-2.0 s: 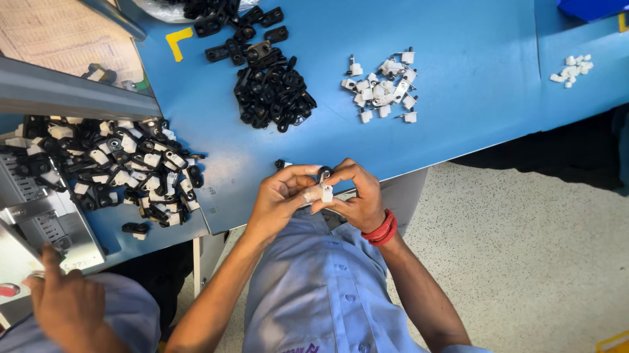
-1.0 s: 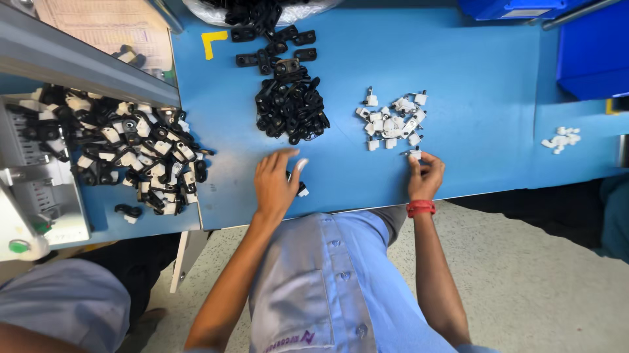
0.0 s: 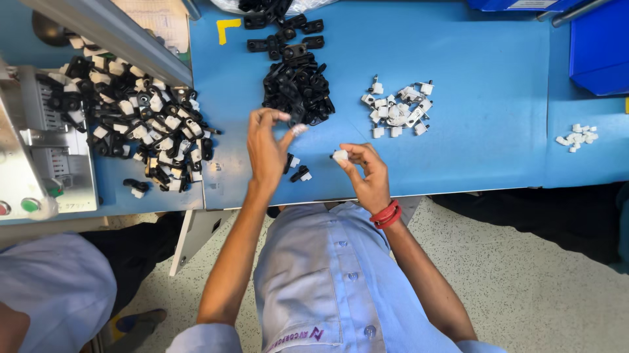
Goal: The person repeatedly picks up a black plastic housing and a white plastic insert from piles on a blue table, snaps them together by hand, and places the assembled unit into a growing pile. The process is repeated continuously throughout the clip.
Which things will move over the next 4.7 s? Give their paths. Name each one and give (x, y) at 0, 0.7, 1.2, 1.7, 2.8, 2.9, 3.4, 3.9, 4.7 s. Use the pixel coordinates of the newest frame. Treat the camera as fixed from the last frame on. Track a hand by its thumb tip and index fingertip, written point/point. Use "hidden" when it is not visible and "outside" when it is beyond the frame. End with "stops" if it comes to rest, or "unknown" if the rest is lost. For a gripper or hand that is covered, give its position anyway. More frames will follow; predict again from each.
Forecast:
white plastic insert: (340, 156) (326, 183) (328, 204) (336, 180) (341, 200) (343, 196) (334, 214) (353, 209) (315, 181)
black plastic housing: (292, 120) (319, 190) (325, 212) (325, 180) (326, 194) (327, 191) (327, 196) (345, 192) (303, 180)
left hand: (302, 130)/(285, 119) (310, 186)/(319, 180) (313, 206)/(314, 196) (322, 192)/(317, 187) (322, 202)/(327, 196) (320, 197)/(327, 194) (325, 199)/(327, 194) (329, 197)/(341, 184) (300, 192)/(299, 173)
right hand: (341, 162)/(342, 147) (333, 181)/(325, 172) (336, 201)/(325, 193) (340, 188)/(336, 166) (335, 201)/(343, 187) (339, 196)/(345, 187) (329, 221)/(336, 201) (343, 223)/(357, 197) (341, 194)/(340, 157)

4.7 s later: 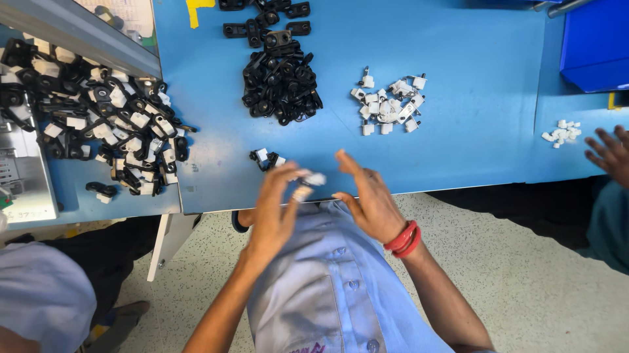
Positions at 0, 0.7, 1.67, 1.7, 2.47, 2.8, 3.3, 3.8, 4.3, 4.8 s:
white plastic insert: (316, 179) hidden (285, 172) stops
black plastic housing: (304, 179) hidden (276, 174) stops
white plastic insert: (368, 128) (368, 134) (321, 187) (321, 191) (336, 197) (321, 204) (335, 202) (362, 187) (347, 207) (355, 217)
black plastic housing: hidden hidden (314, 197) (315, 196) (323, 194) (318, 189) (327, 200) (344, 182) (337, 194) (347, 196)
left hand: (297, 190)/(298, 169) (284, 157)/(281, 139) (303, 192)/(306, 185) (302, 196)/(305, 190) (312, 202)/(309, 199) (300, 196)/(306, 181) (304, 202)/(314, 194) (319, 181)/(329, 179) (331, 181)/(333, 186) (331, 202)/(343, 186)
right hand: (342, 194)/(344, 156) (370, 138)/(370, 130) (325, 191)/(323, 173) (326, 193)/(323, 176) (339, 202)/(332, 182) (323, 211)/(329, 188) (336, 200)/(348, 189) (353, 186)/(365, 178) (334, 223)/(346, 196) (338, 233)/(359, 204)

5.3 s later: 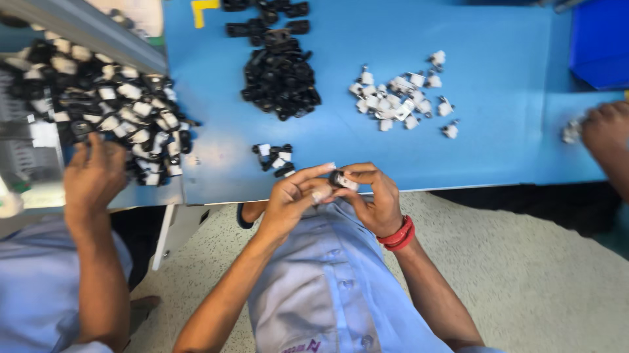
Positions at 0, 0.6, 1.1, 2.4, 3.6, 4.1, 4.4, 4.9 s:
black and white assembled unit: (286, 172) (286, 172) (212, 156) hidden hidden hidden hidden hidden
black and white assembled unit: (282, 154) (282, 154) (210, 150) hidden hidden hidden hidden hidden
black and white assembled unit: (261, 151) (261, 151) (200, 148) hidden hidden hidden hidden hidden
white plastic insert: (278, 164) (247, 159) (226, 155) hidden hidden hidden hidden hidden
black plastic housing: (268, 165) (237, 161) (217, 158) hidden hidden hidden hidden hidden
white plastic insert: (347, 182) (284, 162) (240, 147) hidden hidden hidden hidden hidden
black plastic housing: (336, 179) (275, 162) (231, 150) hidden hidden hidden hidden hidden
white plastic insert: (450, 130) (450, 130) (432, 155) (464, 87) (341, 169) (339, 182) (353, 181) (362, 193)
black plastic housing: hidden hidden hidden hidden (320, 159) (328, 180) (332, 191) (330, 193)
left hand: (325, 191)/(331, 171) (311, 182)/(291, 147) (244, 143)/(219, 132) (258, 73)/(263, 59) (319, 173)/(318, 141) (322, 179)/(323, 161) (321, 180)/(332, 176) (328, 178)/(342, 190)
right hand: (343, 188)/(355, 179) (448, 147)/(473, 137) (433, 158)/(449, 152) (466, 102)/(475, 94) (335, 178)/(343, 161) (339, 182)/(338, 166) (347, 184)/(347, 169) (360, 194)/(348, 188)

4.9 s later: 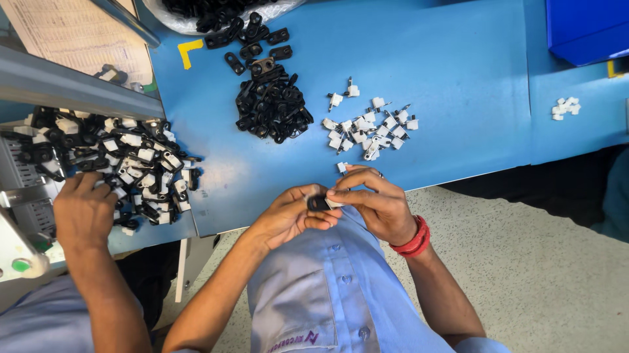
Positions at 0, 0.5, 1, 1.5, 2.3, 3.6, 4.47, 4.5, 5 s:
white plastic insert: (334, 202) (331, 199) (337, 202) (346, 199) (342, 194) (342, 204) (295, 184) (293, 183) (273, 175)
black plastic housing: (318, 203) (334, 208) (328, 194) (335, 200) (326, 190) (340, 186) hidden hidden hidden
white plastic insert: (342, 167) (342, 167) (342, 167) (342, 167) (342, 167) (342, 167) (336, 175) stops
left hand: (315, 188)/(332, 198) (323, 204)/(318, 191) (323, 205)/(322, 189) (316, 202)/(325, 194) (310, 192)/(320, 192) (329, 200)/(335, 184) (281, 151)/(283, 134) (284, 144)/(286, 128) (288, 142)/(287, 122)
right hand: (345, 200)/(331, 196) (343, 195)/(327, 187) (335, 213)/(338, 191) (334, 209)/(356, 192) (329, 195)/(348, 184) (329, 213)/(345, 190) (336, 182)/(336, 168) (336, 183)/(335, 169) (331, 187)/(338, 172)

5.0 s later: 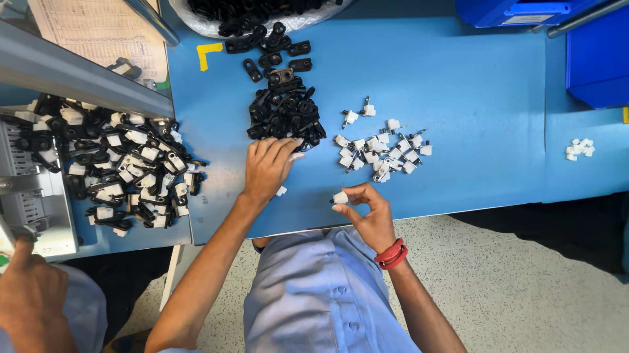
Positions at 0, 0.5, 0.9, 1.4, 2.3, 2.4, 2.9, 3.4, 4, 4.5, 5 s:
white plastic insert: (340, 198) (346, 199) (343, 244) (336, 230) (338, 244) (343, 242) (335, 263) (336, 255) (343, 242) (342, 238) (271, 188)
black plastic housing: (298, 147) (335, 202) (326, 247) (323, 234) (321, 241) (323, 243) (327, 253) (331, 239) (340, 228) (335, 225) (262, 192)
left hand: (296, 156)/(298, 137) (326, 207)/(325, 193) (323, 233)/(337, 239) (323, 238)/(321, 225) (318, 234)/(321, 232) (311, 235)/(317, 233) (323, 239)/(326, 236) (321, 233)/(328, 223) (325, 229)/(331, 213) (323, 222)/(331, 205) (265, 197)/(258, 182)
right hand: (335, 208)/(345, 193) (341, 207)/(350, 193) (349, 243)/(344, 236) (335, 236)/(336, 216) (329, 244)/(336, 233) (329, 244)/(339, 233) (324, 276)/(337, 250) (324, 267)/(344, 243) (325, 255)/(351, 230) (328, 249)/(348, 225) (334, 199)/(337, 174)

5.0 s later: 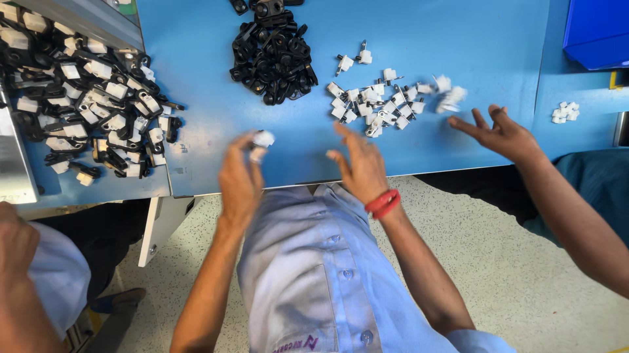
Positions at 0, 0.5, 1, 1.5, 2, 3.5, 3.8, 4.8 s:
white plastic insert: (264, 138) (260, 143) (255, 150) stops
black plastic housing: (255, 141) (257, 148) (258, 157) stops
white plastic insert: hidden (333, 137) (336, 162) (337, 188) (340, 171) (352, 175) (362, 176) (341, 187)
black plastic housing: hidden hidden (319, 156) (324, 199) (332, 166) (340, 164) stops
left hand: (258, 149)/(250, 131) (268, 124)/(268, 107) (309, 163)/(310, 152) (314, 183)/(321, 184) (326, 190)/(319, 174) (332, 167)/(338, 161) (318, 173)/(329, 161) (329, 180)/(337, 162)
right hand: (332, 153)/(337, 126) (339, 146)/(328, 132) (330, 172)/(336, 151) (339, 191)/(336, 177) (343, 178)/(344, 160) (342, 180)/(360, 163) (343, 175)/(366, 166) (325, 206)/(347, 176)

